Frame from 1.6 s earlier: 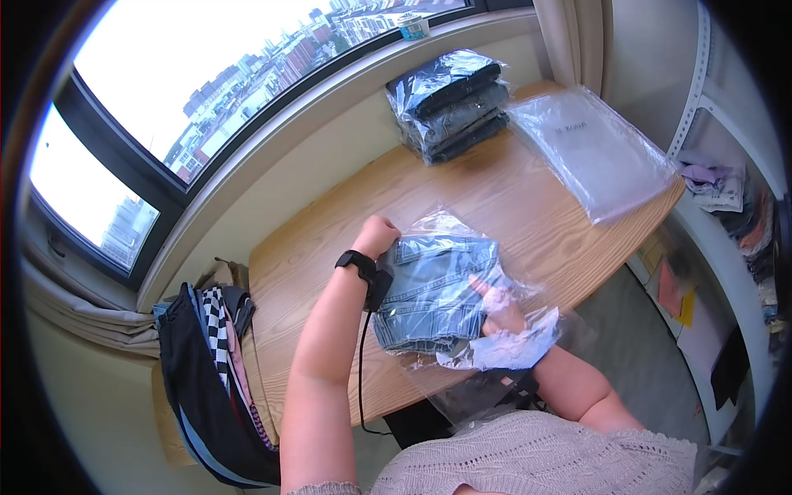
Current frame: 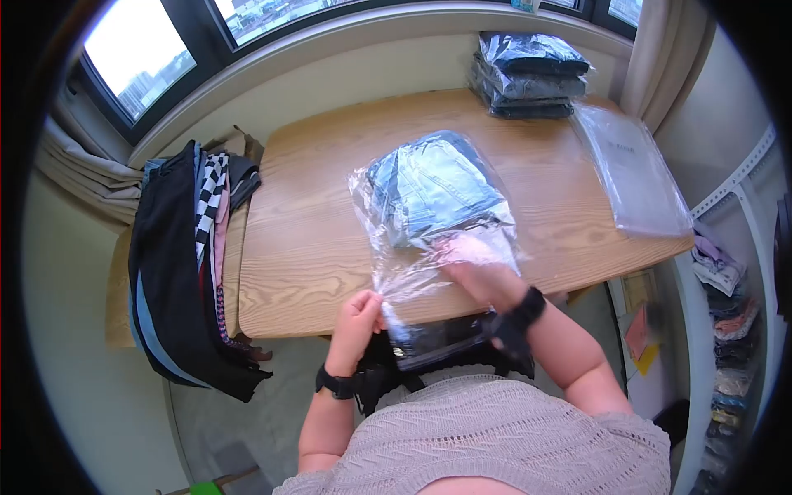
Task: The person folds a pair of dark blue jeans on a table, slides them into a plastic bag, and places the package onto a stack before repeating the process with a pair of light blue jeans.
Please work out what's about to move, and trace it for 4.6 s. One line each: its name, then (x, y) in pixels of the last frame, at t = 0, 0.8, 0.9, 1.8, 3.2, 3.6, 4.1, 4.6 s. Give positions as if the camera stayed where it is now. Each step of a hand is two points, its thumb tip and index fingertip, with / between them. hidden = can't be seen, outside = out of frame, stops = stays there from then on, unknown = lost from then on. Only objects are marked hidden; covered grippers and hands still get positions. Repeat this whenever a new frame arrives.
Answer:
folded light blue jeans: (436, 192) (428, 194) (428, 194) (425, 229) hidden (417, 228) stops
clear plastic bag: (436, 235) (436, 244) (440, 246) (425, 236) hidden (417, 233) stops
left hand: (379, 293)/(383, 309) (374, 305)/(397, 285) (373, 308)/(390, 285) (348, 267)/(358, 287) unknown
right hand: (438, 267)/(434, 261) (523, 260)/(499, 252) (523, 264)/(503, 254) (529, 240)/(523, 250) unknown

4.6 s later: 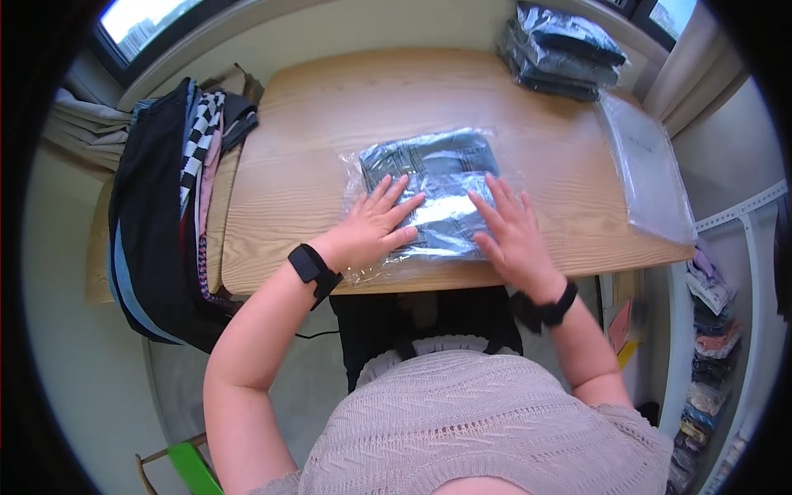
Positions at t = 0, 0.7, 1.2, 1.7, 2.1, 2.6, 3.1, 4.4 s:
folded light blue jeans: (431, 193) (436, 194) (454, 220) (421, 186) (420, 175) (435, 207) (450, 205) (602, 35)
clear plastic bag: (428, 200) (434, 196) (460, 222) (419, 186) (418, 174) (432, 208) (444, 207) (607, 34)
left hand: (413, 230)/(419, 195) (409, 260)/(420, 224) (394, 233)/(388, 215) (266, 224)/(323, 163) (359, 225)/(354, 207) (364, 208)/(370, 211) (376, 219)/(383, 211) (391, 255)/(386, 252)
right hand: (475, 235)/(473, 198) (489, 254)/(497, 223) (516, 262)/(522, 206) (493, 191)/(486, 176) (496, 183)/(488, 173) (507, 208)/(501, 191) (548, 209)/(518, 201) (640, 50)/(622, 38)

